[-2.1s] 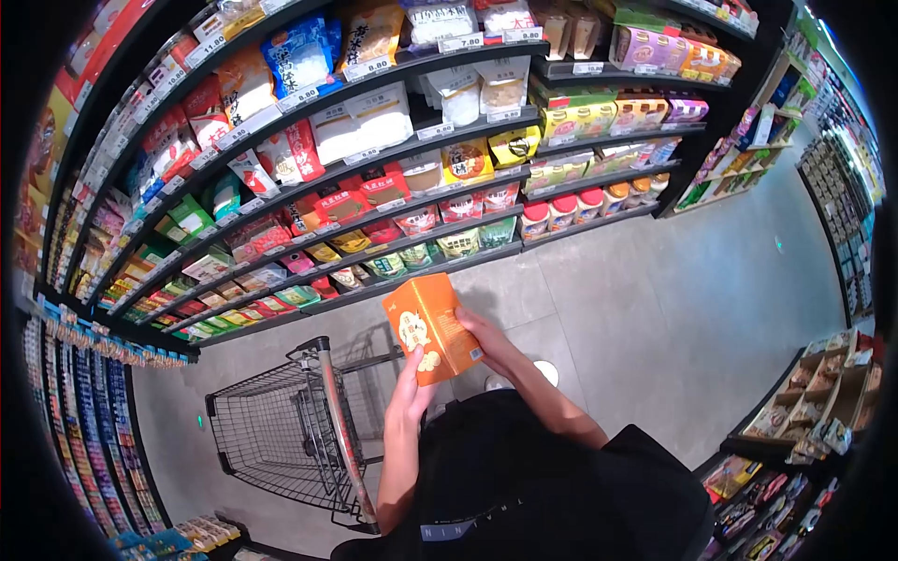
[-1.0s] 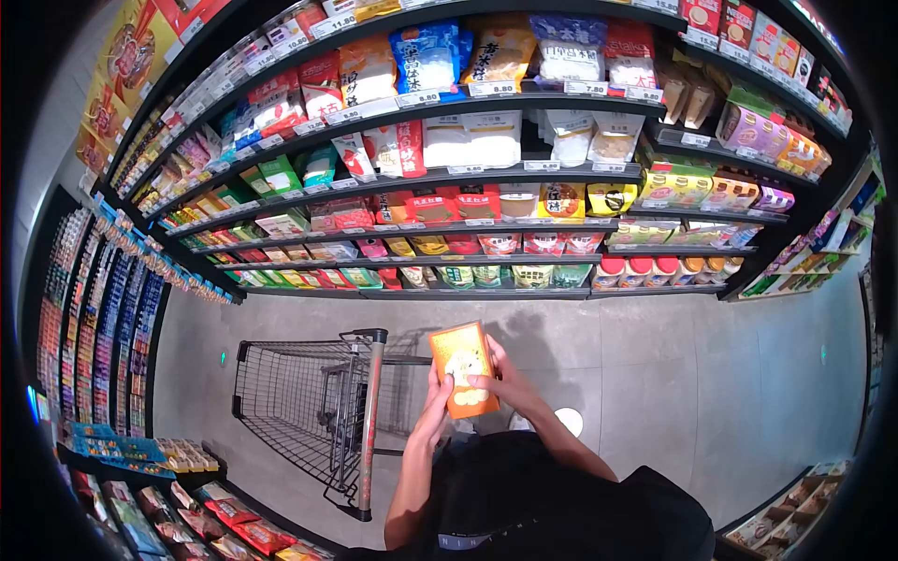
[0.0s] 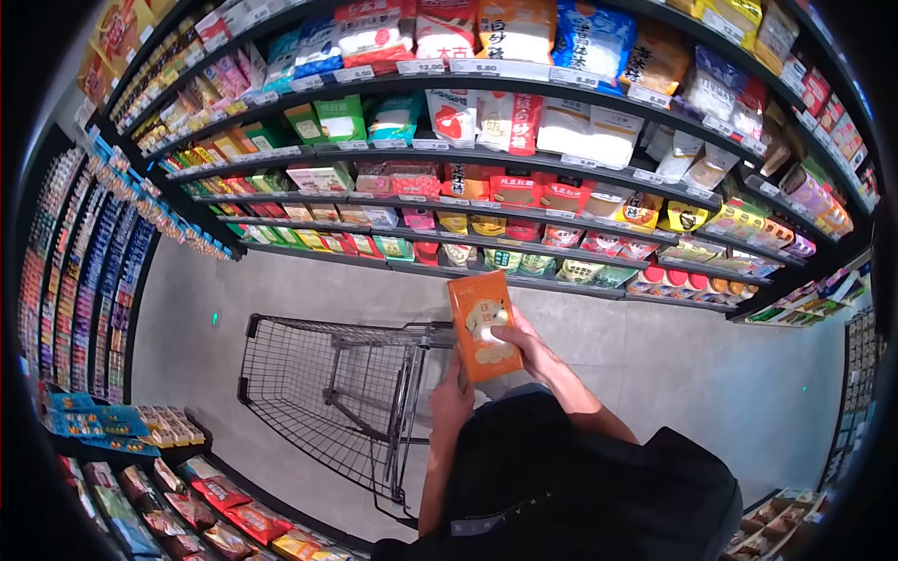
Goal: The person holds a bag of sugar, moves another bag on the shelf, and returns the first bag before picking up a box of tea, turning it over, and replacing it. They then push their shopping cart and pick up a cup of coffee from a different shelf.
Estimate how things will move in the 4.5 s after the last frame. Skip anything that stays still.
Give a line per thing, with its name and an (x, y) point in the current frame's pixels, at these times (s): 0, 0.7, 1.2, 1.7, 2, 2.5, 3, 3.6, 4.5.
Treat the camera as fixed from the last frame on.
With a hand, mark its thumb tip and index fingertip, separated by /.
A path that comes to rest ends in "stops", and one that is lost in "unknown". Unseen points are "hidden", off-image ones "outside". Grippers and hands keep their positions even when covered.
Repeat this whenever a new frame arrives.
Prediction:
orange tea box: (485, 327) (383, 308) (323, 262) (305, 256) (281, 261) (260, 267) (258, 271) (282, 256) (276, 259)
black wire shopping cart: (354, 400) (278, 361) (237, 337) (217, 329) (210, 326) (240, 360) stops
left hand: (472, 381)/(453, 348) (347, 320)/(333, 297) (284, 300)/(275, 284) (254, 295)/(247, 280) (250, 292)/(240, 273) (240, 274)/(263, 262) (246, 281)/(264, 265) (267, 265)/(283, 253) (265, 266)/(276, 252)
right hand: (493, 332)/(491, 299) (390, 309)/(397, 283) (323, 261)/(340, 243) (302, 258)/(328, 239) (277, 264)/(304, 243) (250, 268)/(282, 250) (245, 271)/(275, 253) (272, 258)/(304, 249) (267, 258)/(296, 247)

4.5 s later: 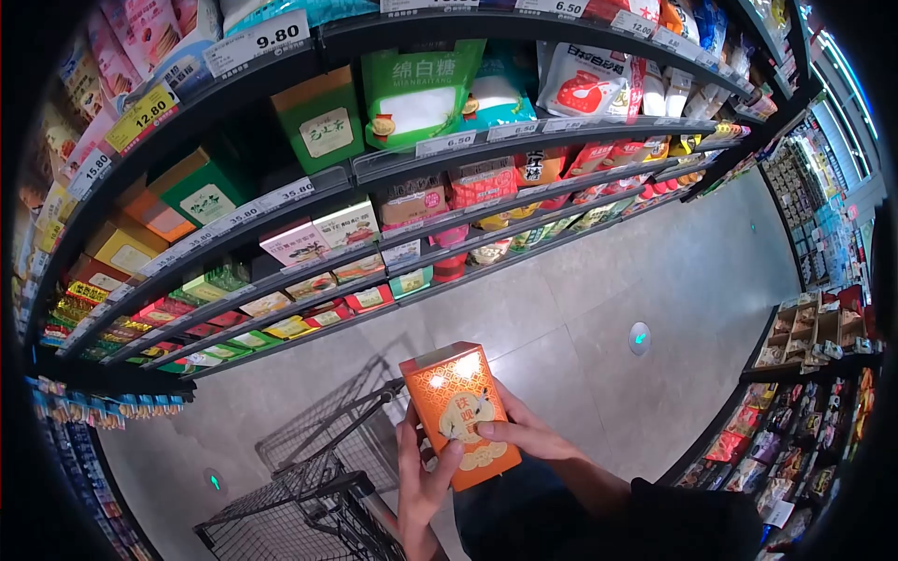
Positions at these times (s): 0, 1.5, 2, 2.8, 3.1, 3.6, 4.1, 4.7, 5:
orange tea box: (462, 417) (458, 505) (411, 533) (394, 525) (400, 522) (414, 503) (397, 515) (345, 504) (319, 458)
left hand: (457, 445)/(417, 403) (370, 523)/(398, 475) outside/(381, 509) (483, 543)/(355, 540) (495, 548)/(364, 545) outside/(375, 514) outside/(353, 518) (380, 538)/(311, 495) (353, 515)/(272, 498)
right hand: (477, 431)/(471, 370) (503, 526)/(456, 422) (459, 550)/(414, 453) outside/(424, 448) outside/(426, 433) (478, 486)/(407, 465) (460, 458)/(367, 491) (389, 538)/(346, 454) (344, 501)/(318, 430)

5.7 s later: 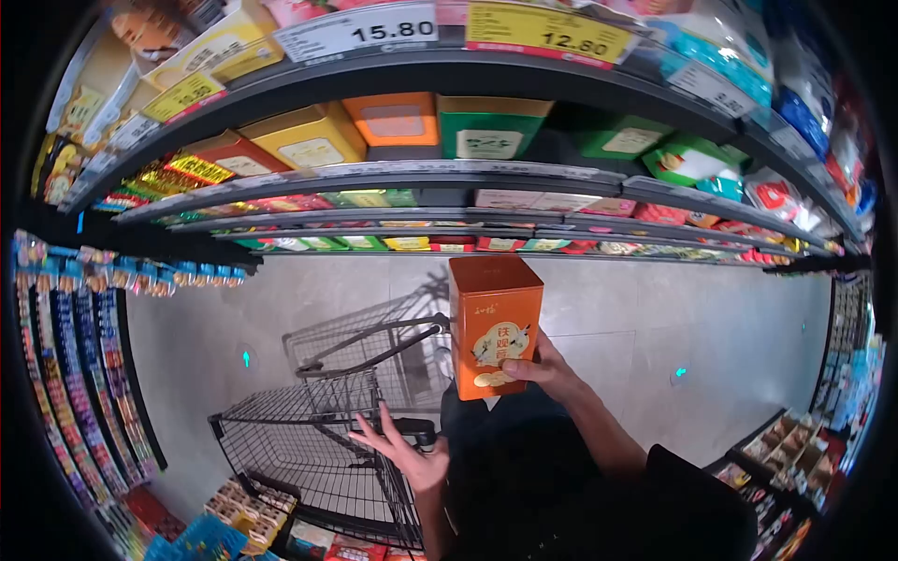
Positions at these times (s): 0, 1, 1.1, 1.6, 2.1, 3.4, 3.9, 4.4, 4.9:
orange tea box: (495, 327) (457, 375) (455, 374) (501, 356) (483, 350) (485, 341) (481, 339) stops
left hand: (436, 445)/(381, 406) (368, 448)/(329, 413) (378, 445)/(341, 411) (480, 371)/(466, 313) (463, 369)/(456, 312) (468, 362)/(453, 306) stops
right hand: (502, 369)/(504, 311) (454, 409)/(464, 363) (454, 409)/(465, 362) (501, 389)/(507, 342) (503, 373)/(505, 328) (516, 357)/(509, 317) (511, 353)/(503, 314) unknown

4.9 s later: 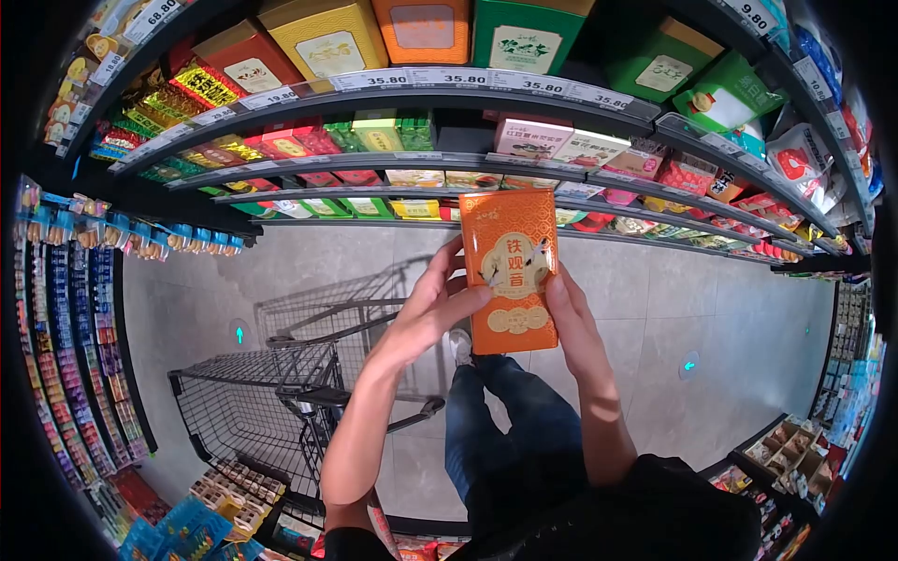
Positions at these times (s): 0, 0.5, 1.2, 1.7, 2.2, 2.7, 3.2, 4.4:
orange tea box: (509, 272) (509, 276) (507, 273) (507, 277) (508, 286) (516, 290) (564, 238) (644, 83)
left hand: (491, 293)/(471, 233) (489, 298)/(474, 244) (483, 293)/(470, 243) (486, 297)/(472, 245) (488, 308)/(467, 247) (492, 326)/(471, 243) (503, 338)/(480, 243) (499, 321)/(494, 256)
right hand: (550, 275)/(531, 249) (543, 281)/(527, 255) (541, 279)/(521, 255) (540, 282)/(520, 258) (540, 293)/(522, 265) (526, 329)/(528, 270) (568, 288)/(581, 222) (652, 118)/(658, 75)

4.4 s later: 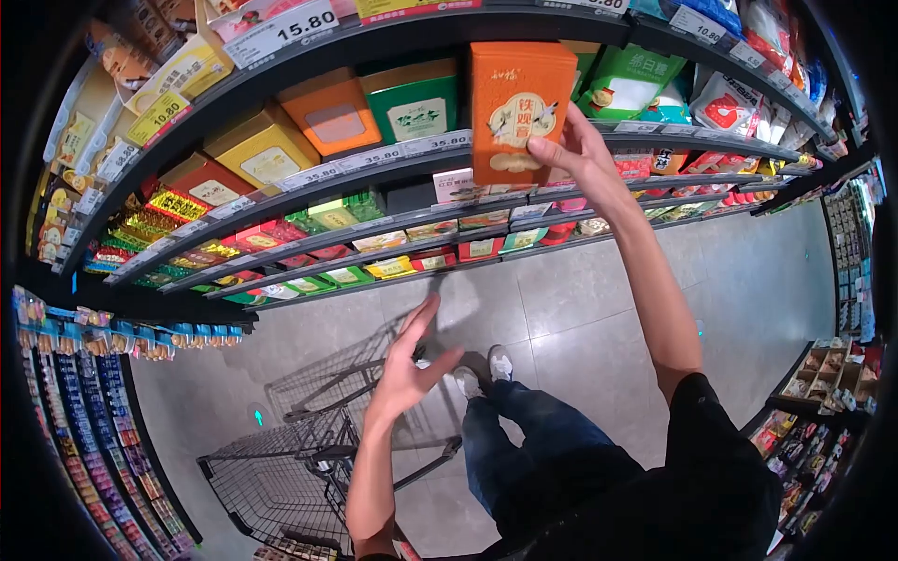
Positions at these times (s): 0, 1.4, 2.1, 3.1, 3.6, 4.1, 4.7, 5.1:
orange tea box: (521, 114) (504, 86) (496, 84) stops
black wire shopping cart: (288, 484) (288, 484) (288, 484) (288, 484) (288, 484) (306, 488) stops
left hand: (457, 353)/(439, 301) (485, 109)/(459, 78) (473, 112)/(456, 94) (496, 171)/(481, 144) (374, 522)/(345, 514) (422, 540)/(413, 528) (425, 551)/(420, 541) (425, 549)/(419, 539)
right hand: (527, 148)/(538, 98) (511, 85)/(522, 73) (497, 94)/(523, 76) (516, 126)/(537, 102) (464, 419)/(460, 412) (372, 536)/(373, 527) (379, 545)/(382, 535) (378, 543)/(382, 536)

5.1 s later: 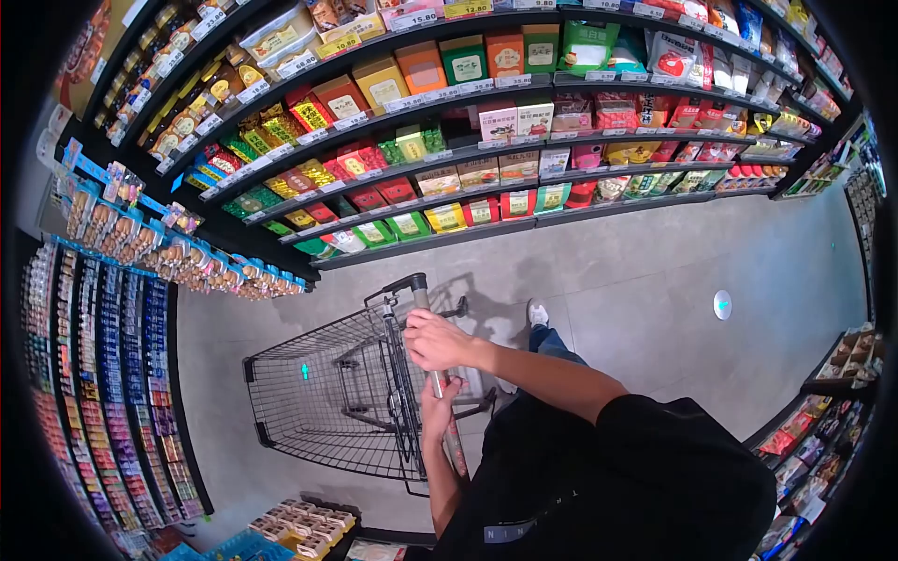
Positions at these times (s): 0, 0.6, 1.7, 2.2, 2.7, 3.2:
black wire shopping cart: (351, 390) (346, 391) (332, 386) (330, 389) (331, 385) (303, 376)
left hand: (457, 381)/(453, 374) (445, 366)/(423, 352) (428, 347)/(418, 345) (414, 347)/(405, 343) (389, 348)/(381, 343) (362, 335)/(366, 332)
right hand: (415, 355)/(420, 350) (407, 351)/(411, 345) (398, 319)/(395, 311) (385, 317)/(384, 311) (369, 323)/(364, 319) (329, 319)/(327, 313)

